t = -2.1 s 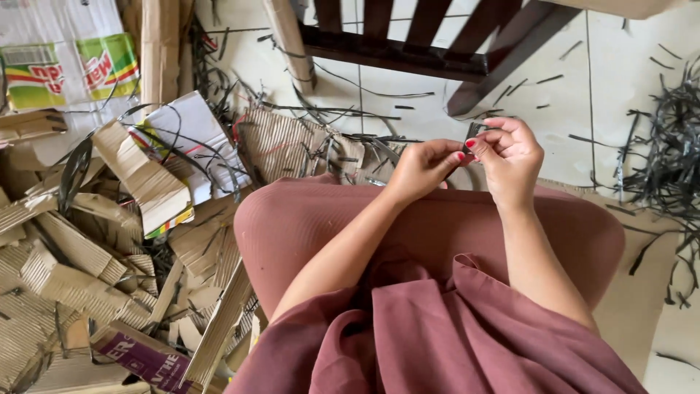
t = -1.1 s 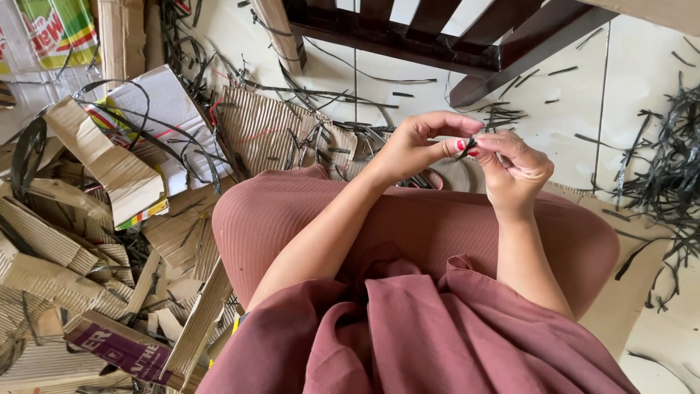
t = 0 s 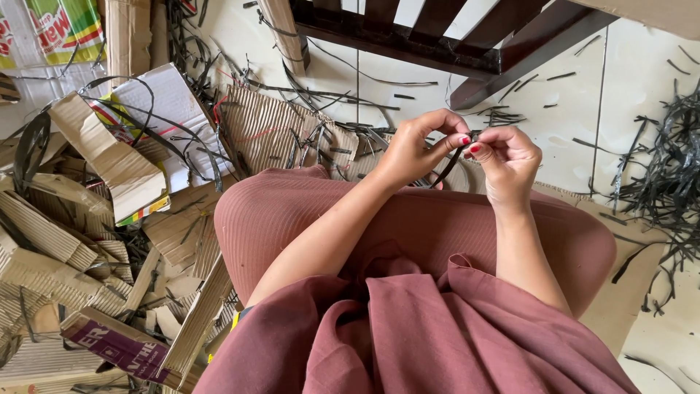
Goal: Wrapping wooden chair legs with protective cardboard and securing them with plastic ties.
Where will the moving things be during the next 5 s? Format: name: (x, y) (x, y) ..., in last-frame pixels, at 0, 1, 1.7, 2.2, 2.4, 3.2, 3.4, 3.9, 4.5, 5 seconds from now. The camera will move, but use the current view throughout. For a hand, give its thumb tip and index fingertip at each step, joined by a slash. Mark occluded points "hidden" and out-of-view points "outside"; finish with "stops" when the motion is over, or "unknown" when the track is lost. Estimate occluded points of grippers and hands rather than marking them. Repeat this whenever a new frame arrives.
black plastic tie strip: (455, 158) (468, 148) (474, 149) (477, 146) (480, 147) (469, 166) stops
left hand: (470, 137)/(468, 133) (471, 140)/(468, 137) (470, 142)/(466, 138) (471, 144)/(469, 143) (477, 149)/(471, 139) (474, 150)/(470, 148) (475, 151)/(471, 147) (478, 143)/(480, 131) (477, 140)/(480, 127) (480, 143)/(487, 138)
right hand: (470, 139)/(479, 137) (462, 151)/(484, 140) (481, 140)/(487, 141) (480, 143)/(488, 149) (482, 145)/(493, 152) (487, 150)/(500, 144) (487, 151)/(497, 138) (481, 150)/(492, 129) (478, 146)/(492, 143) (478, 149)/(499, 151)

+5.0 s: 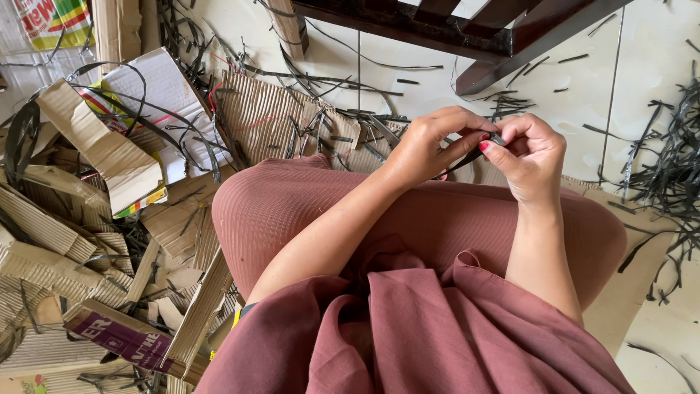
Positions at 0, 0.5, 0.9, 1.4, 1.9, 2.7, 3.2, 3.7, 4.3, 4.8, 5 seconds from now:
black plastic tie strip: (475, 153) (480, 146) (481, 146) (477, 150) (463, 111) (425, 89) (342, 67) (443, 146) (455, 143) (464, 121) (439, 107)
left hand: (487, 134)/(494, 129) (482, 127)/(486, 122) (485, 137)/(485, 123) (483, 133)/(485, 124) (431, 83)/(436, 86) (357, 55)/(360, 49) (263, 52)/(266, 45) (444, 113)/(438, 101) (462, 130)/(461, 116) (437, 88)/(437, 88) (408, 69)/(411, 69)
right hand: (484, 140)/(505, 142) (487, 138)/(509, 139) (488, 138)/(505, 127) (487, 134)/(496, 127) (533, 111)/(538, 112) (557, 103)/(560, 118) (507, 128)/(498, 149) (457, 125)/(483, 87) (462, 124)/(467, 118) (519, 107)/(512, 111) (466, 133)/(469, 120)

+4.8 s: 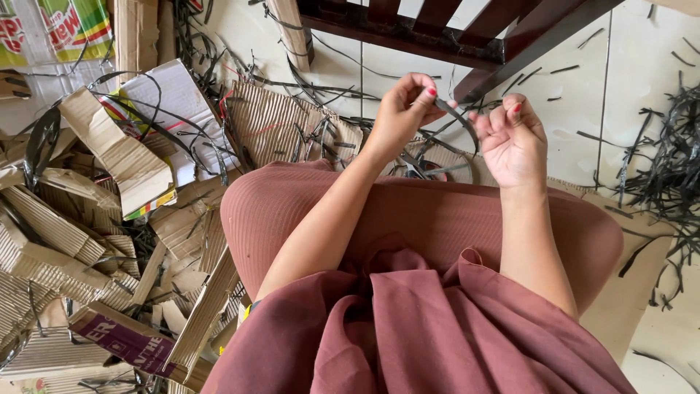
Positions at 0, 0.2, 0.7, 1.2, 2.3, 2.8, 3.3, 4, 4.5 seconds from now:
black plastic tie strip: (460, 119) (437, 107) (459, 138) (447, 106) (440, 196) (423, 191) (437, 193) (427, 195) (426, 199)
left hand: (435, 89)/(435, 89) (407, 72)/(409, 72) (446, 161)/(441, 162) (425, 108)/(429, 121) (428, 97)/(448, 82) (438, 97)/(465, 70) (458, 112)/(459, 108) stops
right hand: (511, 105)/(505, 109) (463, 132)/(465, 120) (523, 102)/(508, 116) (463, 121)/(470, 117) (424, 133)/(432, 132) (434, 117)/(435, 118) (462, 115)/(460, 115) (471, 109)/(471, 111) (468, 111)/(473, 104)

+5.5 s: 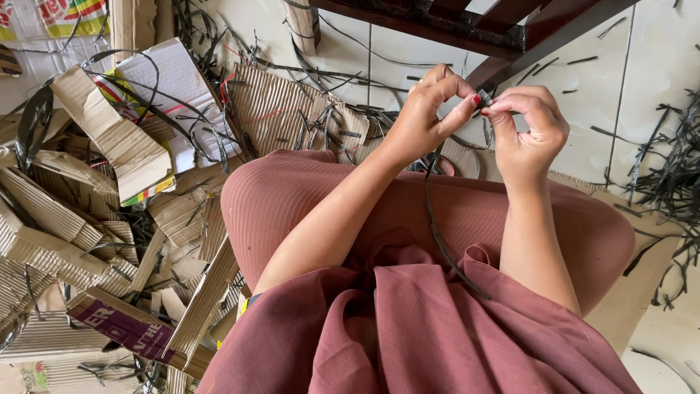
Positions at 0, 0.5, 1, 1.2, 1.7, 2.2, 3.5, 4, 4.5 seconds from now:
black plastic tie strip: (429, 195) (437, 187) (494, 123) (512, 122) (434, 107) (332, 53) (456, 203) (478, 141) (499, 125)
left hand: (473, 101)/(472, 103) (472, 93)/(464, 101) (417, 50)/(424, 58) (424, 53)/(425, 59) (386, 52)/(385, 58) (292, 17)/(305, 24) (465, 103)/(465, 103) (428, 63)/(426, 71) (459, 127)/(454, 140)
right hand: (491, 97)/(495, 108) (491, 105)/(498, 116) (502, 108)/(516, 109) (489, 112)/(489, 111) (520, 109)/(519, 127) (477, 153)/(497, 157) (479, 97)/(479, 99) (502, 96)/(496, 105) (530, 90)/(522, 114)

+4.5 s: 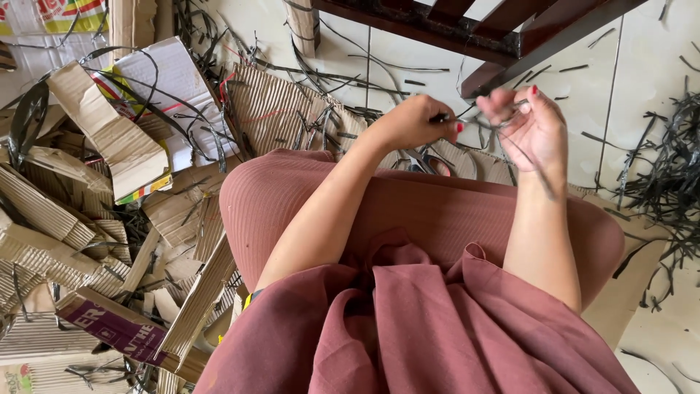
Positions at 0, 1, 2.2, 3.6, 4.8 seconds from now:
black plastic tie strip: (498, 126) (431, 89) (465, 109) (470, 96) (454, 95)
left hand: (459, 127)/(453, 140) (429, 81)/(448, 74) (462, 110)/(467, 107) (442, 66)/(442, 80) (447, 90)/(447, 88)
right hand: (528, 92)/(520, 115) (449, 132)/(472, 115) (466, 104)/(474, 106) (522, 89)/(519, 106) (499, 99)/(487, 110)

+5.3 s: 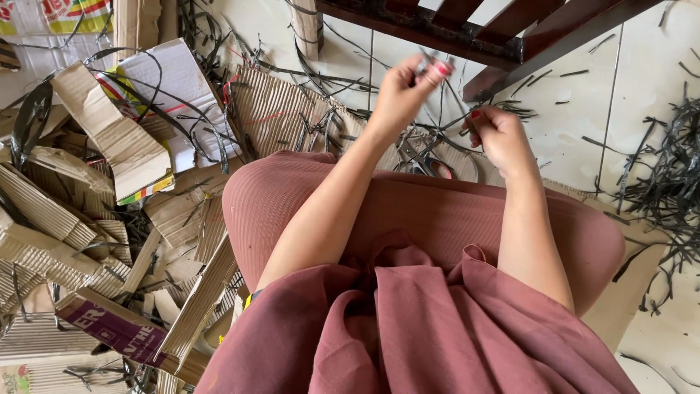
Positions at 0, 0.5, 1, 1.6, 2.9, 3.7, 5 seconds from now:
black plastic tie strip: (446, 82) (420, 59) (442, 85) (434, 78) (467, 77) (454, 118) (439, 118)
left hand: (445, 70)/(447, 78) (436, 60)/(440, 66) (459, 93)/(454, 96) (452, 76)/(452, 90) (467, 87)/(480, 81) (435, 106)/(459, 115) (426, 127)/(436, 129)
right hand: (475, 115)/(463, 130) (497, 99)/(479, 124) (432, 133)/(438, 106) (520, 100)/(515, 102) (478, 116)/(480, 111) (478, 134)/(471, 126) (436, 136)/(445, 114)

